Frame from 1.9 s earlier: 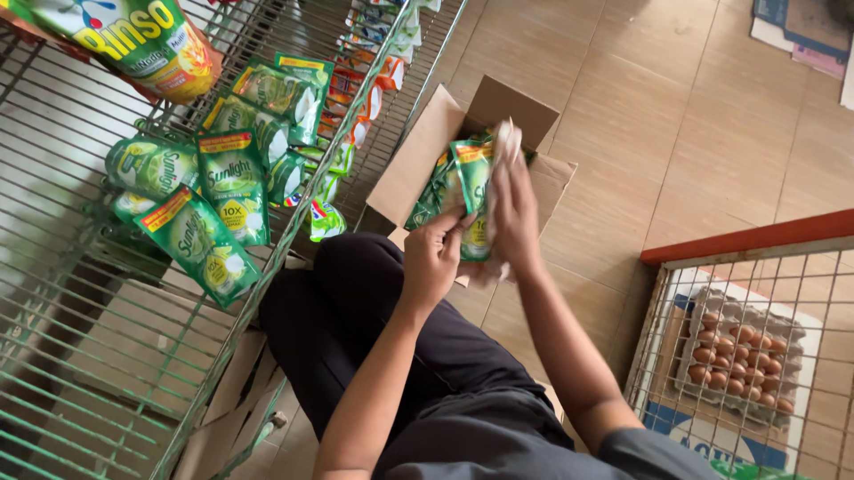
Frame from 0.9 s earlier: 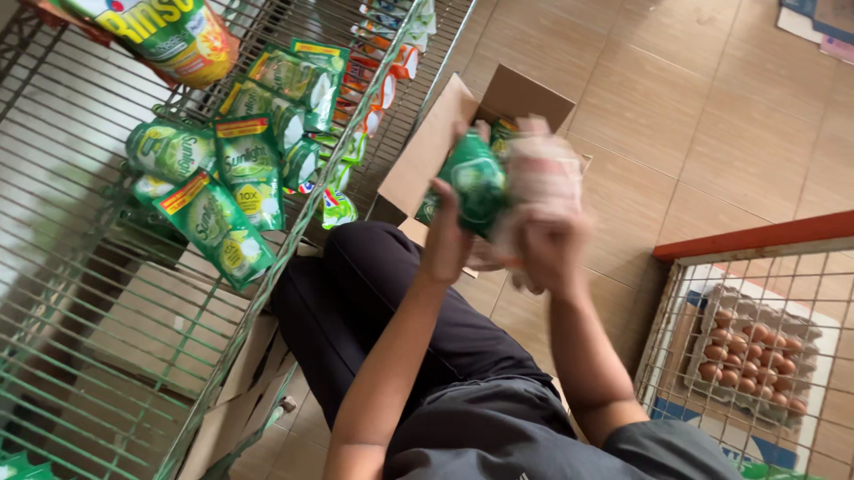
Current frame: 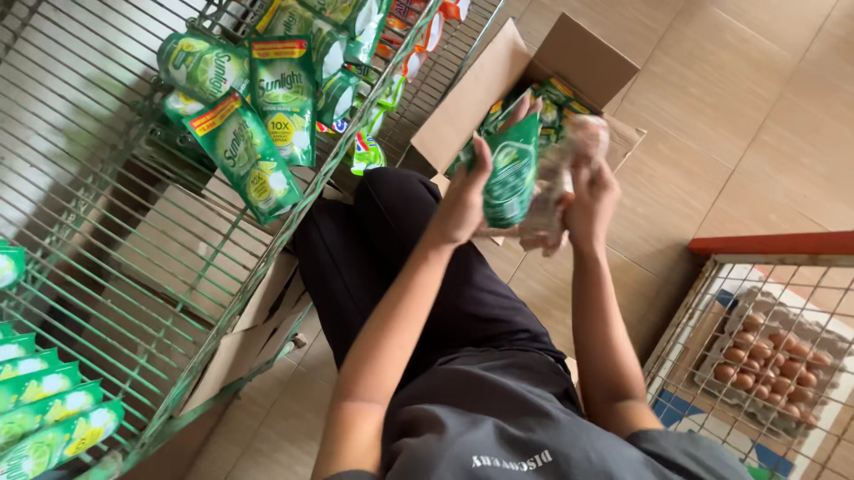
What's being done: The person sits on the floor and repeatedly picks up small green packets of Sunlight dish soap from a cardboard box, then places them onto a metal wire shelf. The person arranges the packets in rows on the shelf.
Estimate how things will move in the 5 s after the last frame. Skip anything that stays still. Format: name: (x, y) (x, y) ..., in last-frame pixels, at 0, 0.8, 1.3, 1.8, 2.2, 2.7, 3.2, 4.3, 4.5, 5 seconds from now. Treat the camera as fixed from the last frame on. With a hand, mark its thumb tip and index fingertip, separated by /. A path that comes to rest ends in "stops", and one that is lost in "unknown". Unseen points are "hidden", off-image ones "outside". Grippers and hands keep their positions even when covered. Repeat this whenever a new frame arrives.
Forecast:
orange and white checked cloth: (563, 180) (550, 165) (404, 12) (341, 33) stops
green Sunlight soap packet: (508, 171) (474, 185) (326, 210) (199, 198) (185, 229) (158, 282) outside outside stops
left hand: (476, 146)/(509, 125) (458, 147)/(491, 127) (245, 191)/(292, 114) (239, 222)/(161, 173) (209, 277)/(63, 261) (108, 304)/(113, 298) (56, 352)/outside (82, 310)/(66, 271) (111, 272)/(117, 223) (240, 160)/(202, 147)
right hand: (583, 152)/(577, 143) (530, 174)/(537, 145) outside (296, 280)/(269, 240) (248, 227)/(248, 222) (193, 238)/(206, 234) outside (205, 231)/(186, 223) (277, 214)/(257, 210) (333, 185)/(305, 148)

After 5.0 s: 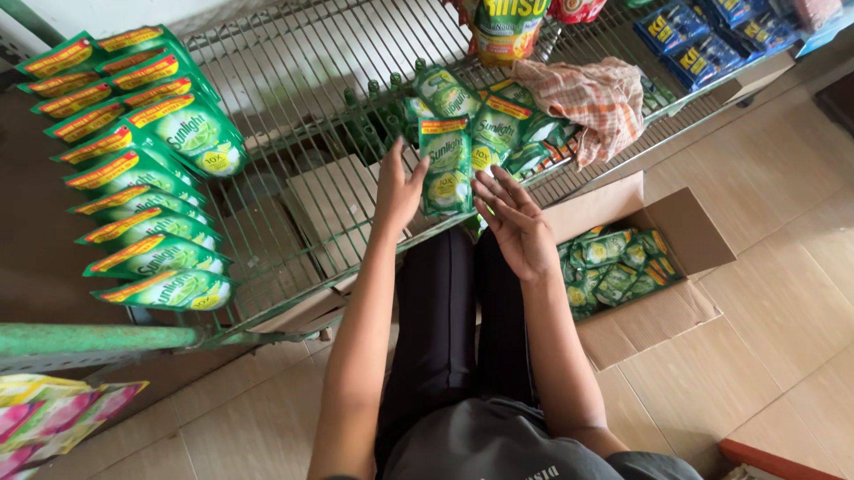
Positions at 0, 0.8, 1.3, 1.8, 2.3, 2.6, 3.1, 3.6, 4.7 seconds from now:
orange and white checked cloth: (591, 104) (599, 98) (613, 85) (493, 94) (435, 157) (542, 150) (424, 191) (525, 93) (540, 121)
green Sunlight soap packet: (444, 167) (459, 158) (480, 176) (487, 200) (431, 224) (400, 195) (350, 200) (361, 210) (211, 146)
left hand: (428, 157)/(404, 136) (442, 150)/(441, 153) (460, 163)/(464, 162) (481, 184)/(483, 185) (410, 176)/(414, 167) (377, 165)/(387, 159) (331, 165)/(340, 169) (328, 169)/(336, 162) (265, 228)/(220, 211)
right hand: (502, 202)/(495, 168) (565, 150)/(577, 130) (630, 108)/(648, 90) (510, 124)/(533, 87) (453, 218)/(461, 182) (546, 200)/(579, 165) (427, 254)/(429, 201) (468, 151)/(506, 91) (245, 137)/(244, 139)

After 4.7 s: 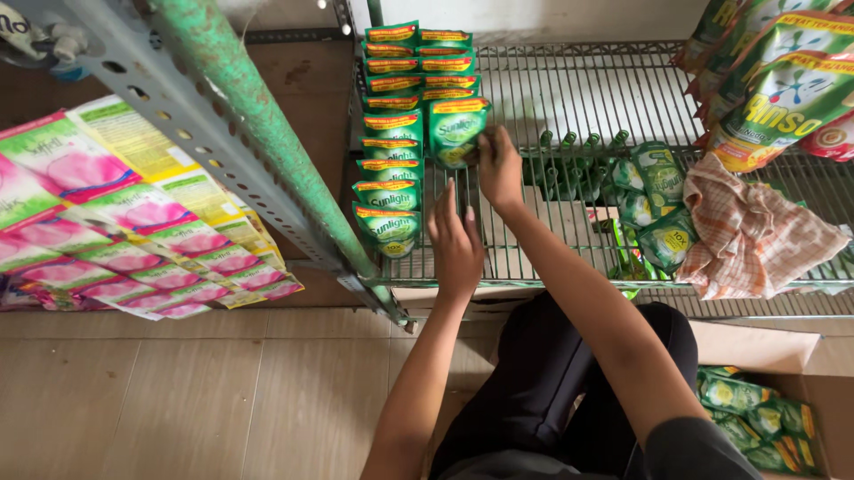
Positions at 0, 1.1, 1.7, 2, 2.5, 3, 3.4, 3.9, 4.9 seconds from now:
orange and white checked cloth: (747, 237) (747, 237) outside outside outside stops
green Sunlight soap packet: (456, 132) (436, 118) stops
green Sunlight soap packet: (667, 237) (667, 237) (667, 237) (667, 237) (690, 224) (653, 264) (586, 222) (459, 167) (429, 148)
left hand: (472, 212)/(451, 183) (484, 215)/(471, 189) (649, 227)/(654, 202) (666, 220)/(677, 196) (657, 215)/(661, 197) (643, 229)/(643, 218) (575, 197)/(573, 198) (460, 210)/(433, 188) (459, 204)/(447, 181)
right hand: (482, 136)/(478, 137) (648, 228)/(677, 198) outside (847, 238)/outside (754, 219)/(768, 214) (712, 249)/(724, 238) (609, 233)/(607, 239) (482, 166)/(481, 171) (484, 189)/(491, 166)

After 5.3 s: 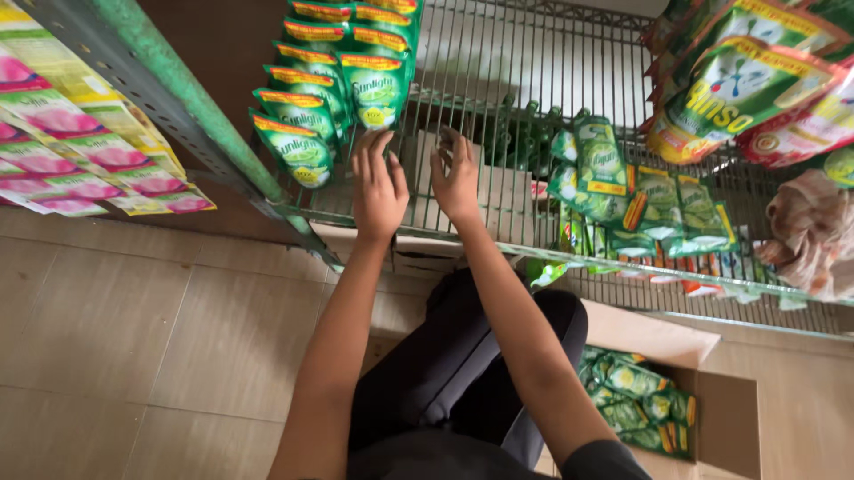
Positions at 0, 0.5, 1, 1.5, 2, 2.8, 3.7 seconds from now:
left hand: (393, 161)/(388, 136) (397, 168)/(391, 143) (402, 172)/(404, 153) (404, 172)/(408, 155) (421, 168)/(415, 145) (421, 163)/(422, 145) (409, 169)/(415, 153)
right hand: (438, 156)/(447, 133) (439, 156)/(446, 136) (484, 153)/(486, 140) (639, 193)/(661, 174) (641, 198)/(656, 183) (640, 194)/(644, 183) (600, 185)/(640, 177)

